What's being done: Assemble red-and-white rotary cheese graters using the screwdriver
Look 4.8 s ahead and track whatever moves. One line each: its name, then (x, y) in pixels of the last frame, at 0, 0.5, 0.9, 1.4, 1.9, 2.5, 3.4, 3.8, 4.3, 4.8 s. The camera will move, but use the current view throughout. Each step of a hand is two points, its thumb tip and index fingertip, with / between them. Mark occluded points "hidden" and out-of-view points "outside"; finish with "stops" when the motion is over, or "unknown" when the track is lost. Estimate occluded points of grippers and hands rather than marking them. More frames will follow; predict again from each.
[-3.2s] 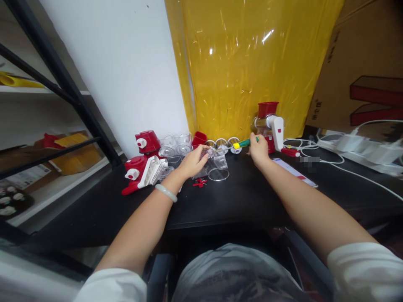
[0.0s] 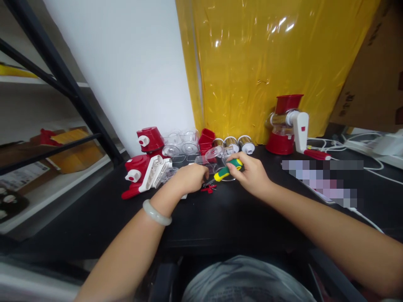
green and yellow screwdriver: (225, 172) (230, 168) (233, 167) (235, 166) (237, 166) (243, 158) (252, 157) (251, 156) (245, 160) (263, 143)
left hand: (200, 181)/(207, 180) (199, 184)/(207, 185) (210, 180)/(212, 181) (211, 180)/(213, 181) (213, 179)/(213, 182) (217, 177)/(218, 179) (220, 173)/(218, 174) (219, 174)/(219, 174) (218, 177)/(218, 177) (219, 173)/(217, 168)
right hand: (228, 165)/(228, 163) (232, 158)/(233, 158) (235, 156)/(236, 156) (237, 154)/(237, 154) (238, 153)/(238, 153) (251, 143)/(250, 146) (272, 137)/(262, 144) (269, 139)/(260, 145) (258, 147)/(253, 148) (287, 129)/(275, 134)

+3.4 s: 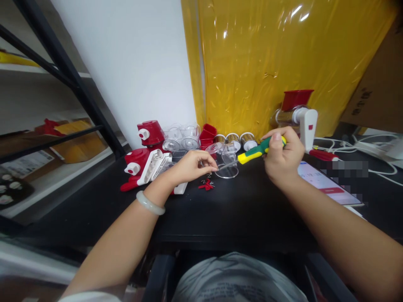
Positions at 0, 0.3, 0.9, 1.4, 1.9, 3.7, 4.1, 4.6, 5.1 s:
green and yellow screwdriver: (252, 154) (251, 154) (245, 158) (265, 141) (272, 140) (263, 144) (261, 144) (258, 144) (257, 143)
left hand: (218, 170)/(216, 171) (217, 171)/(217, 171) (216, 174)/(216, 174) (217, 170)/(215, 164) (216, 167)/(213, 142) stops
right hand: (274, 134)/(264, 141) (271, 136)/(262, 142) (259, 144)/(253, 145) (292, 126)/(278, 132) (297, 127)/(283, 133) (285, 130)/(276, 140) (284, 129)/(275, 140) (280, 130)/(270, 138) (270, 130)/(269, 136)

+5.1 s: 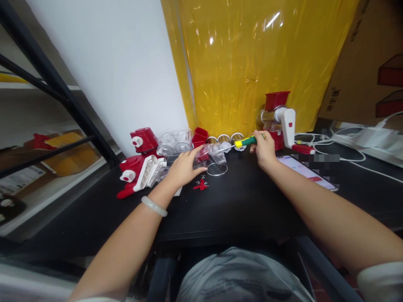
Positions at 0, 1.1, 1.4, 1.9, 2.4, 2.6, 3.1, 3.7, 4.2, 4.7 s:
right hand: (255, 130)/(255, 135) (261, 130)/(252, 135) (258, 134)/(252, 135) (263, 127)/(253, 136) (257, 129)/(254, 135) (259, 127)/(253, 136) (256, 131)/(254, 135) (259, 137)/(255, 137) (261, 131)/(257, 140) (257, 133)/(253, 138)

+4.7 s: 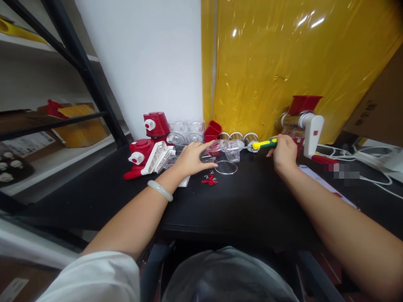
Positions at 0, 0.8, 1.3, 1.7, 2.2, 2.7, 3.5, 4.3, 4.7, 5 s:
right hand: (279, 135)/(273, 139) (280, 141)/(275, 139) (282, 131)/(275, 141) (280, 133)/(276, 137) (284, 134)/(274, 137) (287, 129)/(273, 139) (287, 131)/(273, 138) (279, 133)/(273, 137) (281, 134)/(272, 138) (278, 133)/(275, 137)

